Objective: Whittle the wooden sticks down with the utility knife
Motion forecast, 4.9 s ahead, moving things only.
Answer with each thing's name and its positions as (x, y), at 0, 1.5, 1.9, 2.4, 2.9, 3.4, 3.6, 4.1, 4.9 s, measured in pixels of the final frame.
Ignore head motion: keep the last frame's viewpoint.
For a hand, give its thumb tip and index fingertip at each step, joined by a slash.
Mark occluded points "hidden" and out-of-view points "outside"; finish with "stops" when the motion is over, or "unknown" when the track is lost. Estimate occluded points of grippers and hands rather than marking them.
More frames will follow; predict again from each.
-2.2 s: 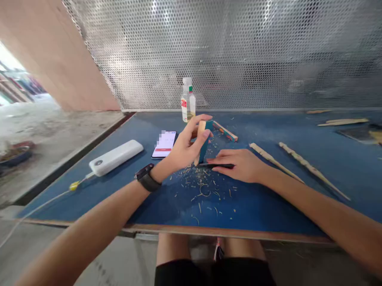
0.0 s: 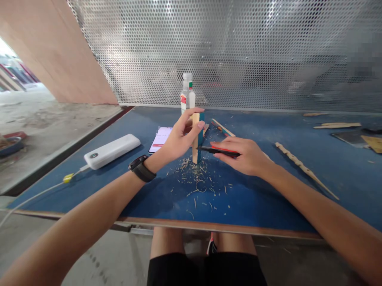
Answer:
black and red utility knife: (218, 150) (217, 157) (221, 150) (218, 161) (219, 150) (218, 152) (219, 151) (219, 156) (220, 149)
right hand: (216, 154)/(209, 145) (215, 160)/(208, 155) (219, 153)/(211, 147) (217, 162)/(209, 158) (220, 152)/(212, 146) (217, 155)/(209, 148) (218, 152)/(210, 146) (218, 157)/(211, 152) (219, 151)/(211, 144)

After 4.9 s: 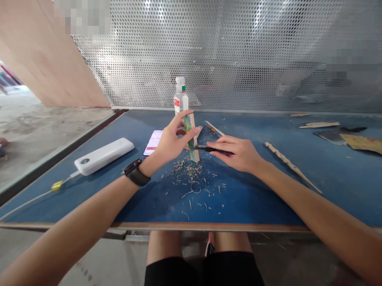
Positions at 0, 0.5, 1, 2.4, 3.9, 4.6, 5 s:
black and red utility knife: (214, 150) (214, 151) (214, 160) (216, 150) (216, 157) (217, 152) (215, 152)
left hand: (198, 130)/(195, 114) (197, 129)/(193, 114) (195, 130)/(187, 115) (198, 132)/(195, 114) (189, 125)/(192, 114) (191, 124)/(197, 118) (198, 125)/(197, 116)
right hand: (213, 152)/(206, 146) (214, 153)/(206, 148) (212, 160)/(205, 157) (214, 152)/(207, 146) (214, 160)/(207, 157) (213, 156)/(206, 148) (212, 156)/(206, 148)

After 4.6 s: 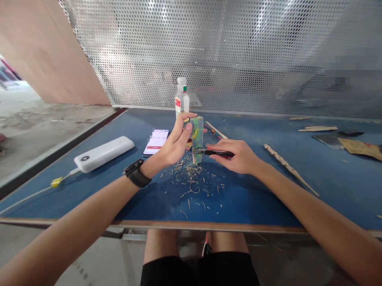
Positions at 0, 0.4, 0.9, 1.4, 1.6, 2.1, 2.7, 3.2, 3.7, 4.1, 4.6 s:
wooden block with teal and green faces: (197, 140) (192, 140) (188, 142) stops
black and red utility knife: (215, 153) (214, 153) (211, 154) (213, 149) (209, 159) (210, 152) (209, 155) (207, 161) (206, 165) (208, 156) (210, 153)
left hand: (191, 124)/(197, 119) (197, 126)/(197, 117) stops
right hand: (212, 157)/(205, 148) (211, 157)/(205, 149) (208, 158)/(201, 149) (211, 152)/(203, 143) (206, 162)/(198, 154) (208, 155)/(201, 146) (206, 159)/(198, 151) (205, 163)/(198, 157) (204, 165)/(196, 160) (206, 160)/(199, 152) (208, 157)/(201, 148)

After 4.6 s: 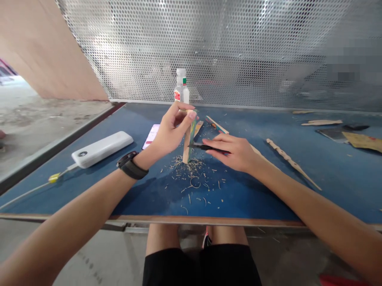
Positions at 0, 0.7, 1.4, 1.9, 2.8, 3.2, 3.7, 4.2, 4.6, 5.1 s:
black and red utility knife: (210, 148) (206, 155) (207, 163) (212, 150) (212, 156) (212, 151) (212, 155) (212, 148) (213, 149) (215, 151)
left hand: (196, 116)/(193, 114) (197, 115)/(190, 115) (197, 115)/(187, 113) (198, 117)/(188, 114) (198, 118)/(189, 114) (198, 118)/(189, 114) (199, 118)/(190, 114) (196, 118)/(190, 114) (199, 118)/(191, 114) (203, 123)/(196, 118)
right hand: (208, 151)/(201, 143) (206, 156)/(198, 149) (205, 164)/(197, 160) (210, 153)/(202, 145) (209, 158)/(201, 151) (209, 153)/(202, 146) (209, 157)/(201, 151) (209, 151)/(202, 144) (212, 151)/(203, 144) (213, 153)/(203, 148)

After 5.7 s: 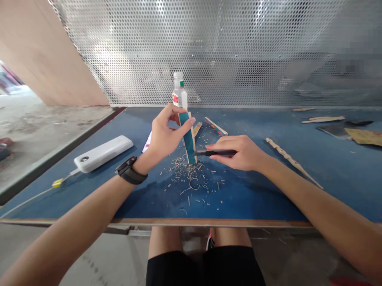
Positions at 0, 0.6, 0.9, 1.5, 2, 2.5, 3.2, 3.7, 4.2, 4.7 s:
black and red utility knife: (216, 153) (216, 143) (215, 145) (213, 158) (214, 147) (209, 161) (213, 149) (211, 158) (214, 150) (215, 143)
right hand: (212, 156)/(204, 150) (213, 147)/(205, 138) (210, 149)/(204, 138) (210, 161)/(202, 156) (210, 152)/(202, 144) (207, 161)/(198, 156) (210, 151)/(201, 144) (208, 162)/(201, 157) (212, 151)/(201, 144) (212, 146)/(202, 135)

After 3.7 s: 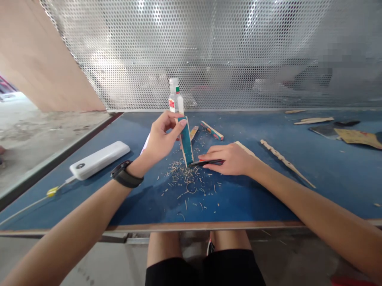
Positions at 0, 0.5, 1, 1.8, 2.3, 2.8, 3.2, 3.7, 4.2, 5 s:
black and red utility knife: (207, 162) (210, 154) (210, 147) (210, 157) (210, 158) (208, 155) stops
right hand: (205, 166)/(198, 161) (208, 155)/(198, 148) (208, 150)/(198, 139) (207, 161)/(200, 152) (207, 163)/(201, 157) (205, 159)/(198, 152) (204, 158)/(198, 150) stops

